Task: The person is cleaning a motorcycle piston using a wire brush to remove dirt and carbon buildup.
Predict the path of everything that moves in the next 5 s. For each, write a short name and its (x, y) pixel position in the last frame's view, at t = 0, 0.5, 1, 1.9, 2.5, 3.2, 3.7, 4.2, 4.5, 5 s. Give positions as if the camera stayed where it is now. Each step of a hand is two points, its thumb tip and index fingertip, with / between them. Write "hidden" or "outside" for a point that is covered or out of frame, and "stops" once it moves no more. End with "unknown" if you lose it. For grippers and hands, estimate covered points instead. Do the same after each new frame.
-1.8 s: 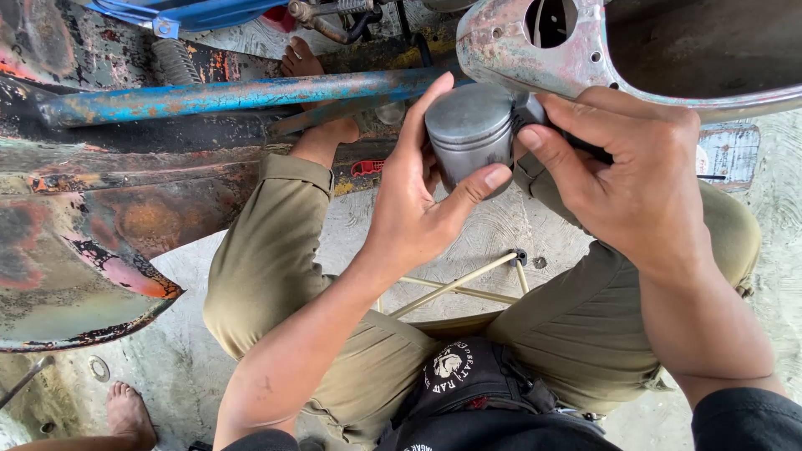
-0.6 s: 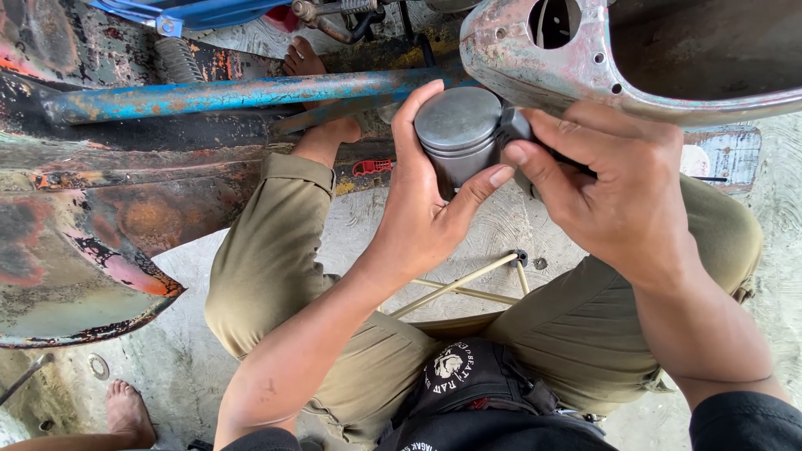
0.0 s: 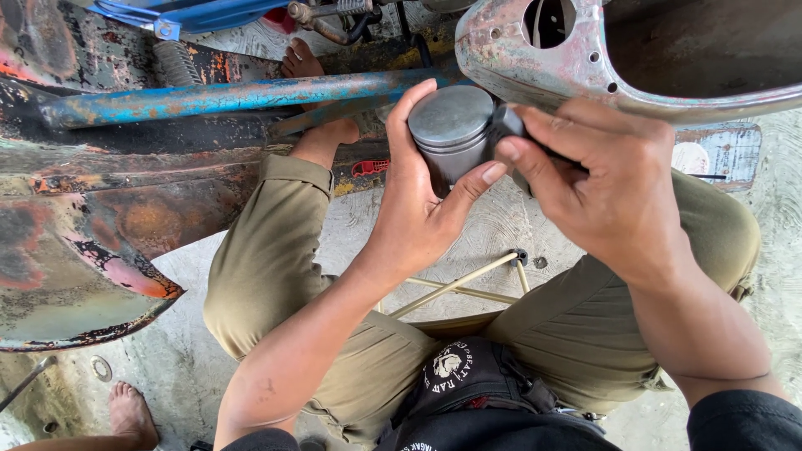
silver metal piston: (455, 138) (454, 139) (460, 144) (454, 139) (457, 141) (458, 142) (460, 145) (452, 143) (445, 167) (435, 178)
left hand: (495, 168)/(434, 85) (496, 167)/(434, 87) (500, 173)/(440, 90) (494, 170)/(437, 86) (496, 168)/(441, 88) (495, 170)/(440, 89) (496, 174)/(442, 90) (481, 168)/(443, 90) (424, 129)/(459, 111) (435, 145)/(441, 130)
right hand: (501, 141)/(510, 108) (501, 143)/(506, 115) (510, 135)/(518, 111) (505, 141)/(510, 111) (505, 137)/(512, 109) (505, 135)/(511, 103) (511, 125)/(518, 100) (504, 138)/(504, 108) (508, 140)/(504, 114) (480, 170)/(507, 135)

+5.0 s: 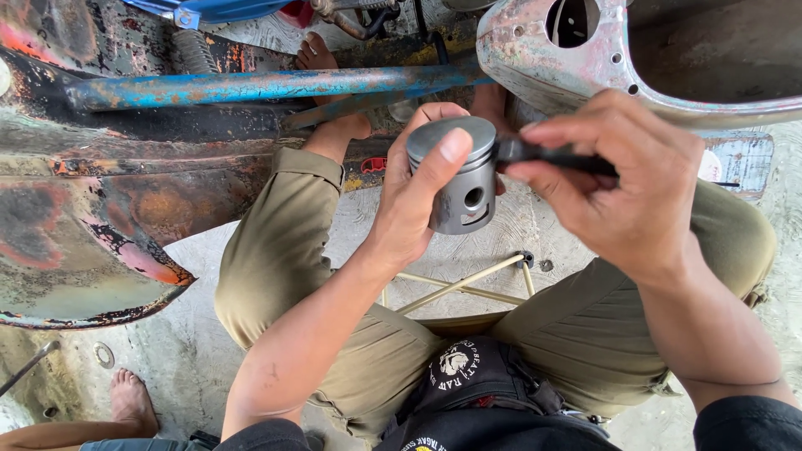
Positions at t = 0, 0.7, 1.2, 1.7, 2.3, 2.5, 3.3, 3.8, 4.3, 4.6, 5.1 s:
silver metal piston: (456, 173) (453, 167) (459, 168) (450, 163) (454, 163) (460, 165) (459, 161) (468, 162) (461, 167) (457, 165) (464, 157)
black and grey wire brush: (579, 162) (559, 190) (576, 163) (557, 202) (555, 205) (571, 170) (561, 205) (586, 157) (565, 193) (564, 188) (565, 184)
left hand: (460, 139)/(463, 126) (443, 116)/(487, 119) (455, 120)/(476, 124) (463, 132)/(475, 96) (458, 127)/(491, 109) (481, 144)/(479, 114) (464, 132)/(495, 117) (469, 129)/(501, 121) (460, 138)/(495, 124) (448, 130)/(493, 111) (464, 131)/(502, 108)
right hand: (502, 167)/(531, 133) (493, 202)/(511, 171) (511, 165)/(531, 142) (477, 223)/(488, 198) (482, 226)/(487, 205) (502, 184)/(525, 153) (480, 226)/(485, 205) (521, 160)/(543, 137) (498, 207)/(515, 181) (505, 212)/(517, 185) (498, 212)/(516, 180)

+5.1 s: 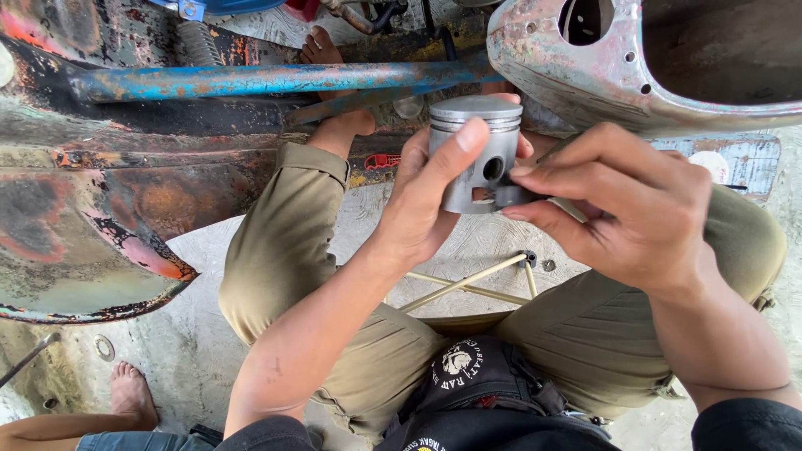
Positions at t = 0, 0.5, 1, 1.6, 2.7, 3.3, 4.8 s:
silver metal piston: (474, 155) (463, 152) (454, 147) (455, 147) (459, 149) (480, 155) (491, 143)
black and grey wire brush: (576, 185) (582, 175) (601, 198) (599, 192) (606, 167) (600, 162) (608, 161)
left hand: (475, 129)/(513, 106) (471, 120)/(505, 100) (451, 114)/(500, 91) (453, 112)/(496, 92) (459, 116)/(504, 125) (478, 122)/(519, 105) (545, 191)/(487, 83)
right hand: (506, 212)/(526, 180) (512, 187)/(538, 153) (522, 206)/(556, 175) (518, 190)/(549, 150) (526, 215)/(592, 80) (530, 173)/(554, 141) (550, 139)/(574, 135)

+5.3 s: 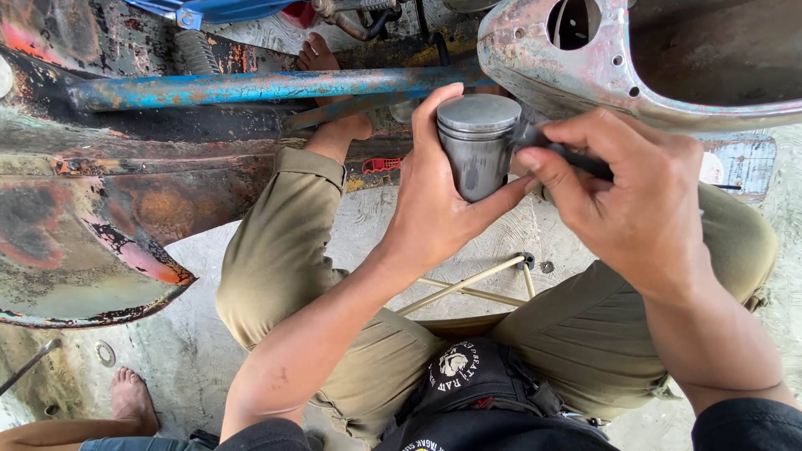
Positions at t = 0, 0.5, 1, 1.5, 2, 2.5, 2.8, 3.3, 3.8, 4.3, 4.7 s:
silver metal piston: (479, 144) (475, 148) (478, 147) (478, 148) (479, 147) (478, 148) (478, 147) (481, 147) (483, 142) (499, 137) (503, 159)
black and grey wire brush: (586, 162) (583, 163) (586, 156) (580, 164) (579, 160) (575, 161) (573, 163) (567, 168) (555, 167) (548, 172) (621, 156)
left hand: (534, 182)/(459, 90) (528, 178)/(453, 95) (526, 178)/(453, 93) (526, 176)/(453, 95) (518, 174)/(449, 92) (516, 177)/(449, 95) (517, 176)/(451, 96) (512, 176)/(450, 97) (492, 170)/(448, 88) (498, 162)/(468, 102) (528, 195)/(501, 108)
right hand: (523, 150)/(552, 139) (518, 152)/(545, 141) (528, 139)/(553, 132) (522, 150)/(546, 143) (525, 147)/(551, 139) (525, 148)/(549, 139) (519, 150)/(545, 142) (515, 154)/(536, 145) (511, 153)/(538, 148) (503, 159)/(526, 151) (558, 143)/(562, 138)

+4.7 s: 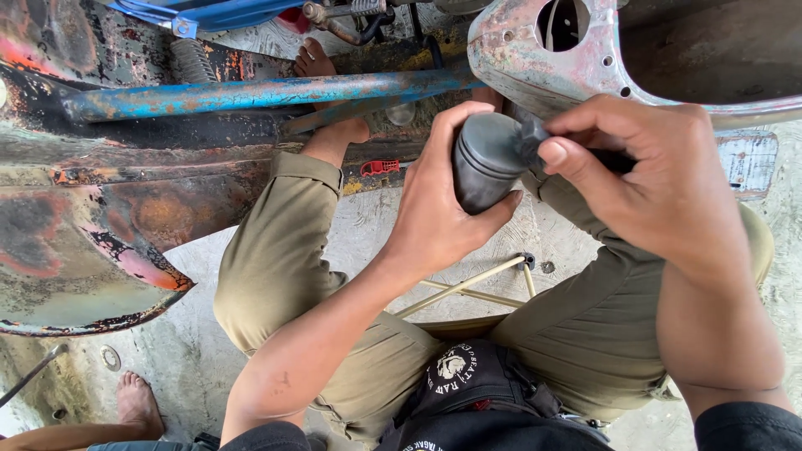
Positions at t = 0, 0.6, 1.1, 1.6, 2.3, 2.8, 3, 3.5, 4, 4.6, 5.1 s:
silver metal piston: (490, 160) (502, 187) (503, 194) (494, 191) (480, 173) (490, 159) (493, 155) (526, 184) (522, 189) (515, 196) (530, 194)
black and grey wire brush: (606, 157) (601, 166) (592, 178) (588, 197) (614, 168) (632, 156) (605, 163) (641, 166) (634, 168) (630, 176) (647, 171)
left hand: (516, 196)/(487, 110) (544, 219)/(512, 149) (517, 221)/(521, 160) (524, 224)/(516, 151) (530, 201)/(492, 132) (548, 166)/(514, 92) (555, 170)/(516, 86) (588, 278)/(409, 65) (490, 347)/(273, 209) (378, 252)/(312, 219) unknown
right hand: (544, 144)/(548, 138) (534, 169)/(548, 148) (524, 190)/(540, 168) (529, 216)/(532, 191) (557, 167)/(558, 145) (547, 205)/(580, 70) (482, 230)/(547, 90) (514, 255)/(561, 87) (511, 257)/(554, 95) (503, 259)/(547, 103) (517, 260)/(563, 100)

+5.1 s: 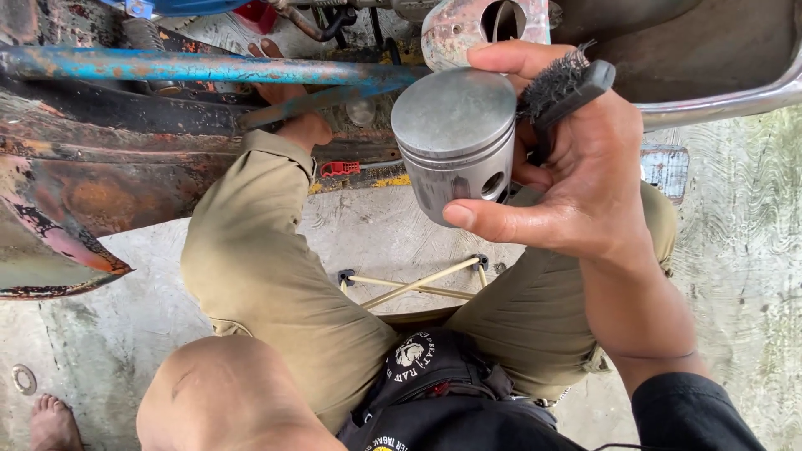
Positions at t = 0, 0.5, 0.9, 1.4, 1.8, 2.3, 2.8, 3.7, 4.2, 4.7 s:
silver metal piston: (456, 144) (470, 133) (465, 105) (416, 132) (399, 138) (403, 148) stops
black and grey wire brush: (549, 119) (566, 116) (543, 103) (527, 137) (495, 190) (512, 162) (517, 150) (515, 157) (496, 181) (490, 195)
right hand: (446, 205)/(481, 60) (454, 189)/(502, 46) (457, 158)/(501, 30) (483, 129)/(502, 107) (460, 194)/(466, 174) (465, 174)/(473, 150) (469, 166)/(478, 144) (467, 171)/(474, 149) (460, 191)/(461, 168) (460, 205)/(453, 185)

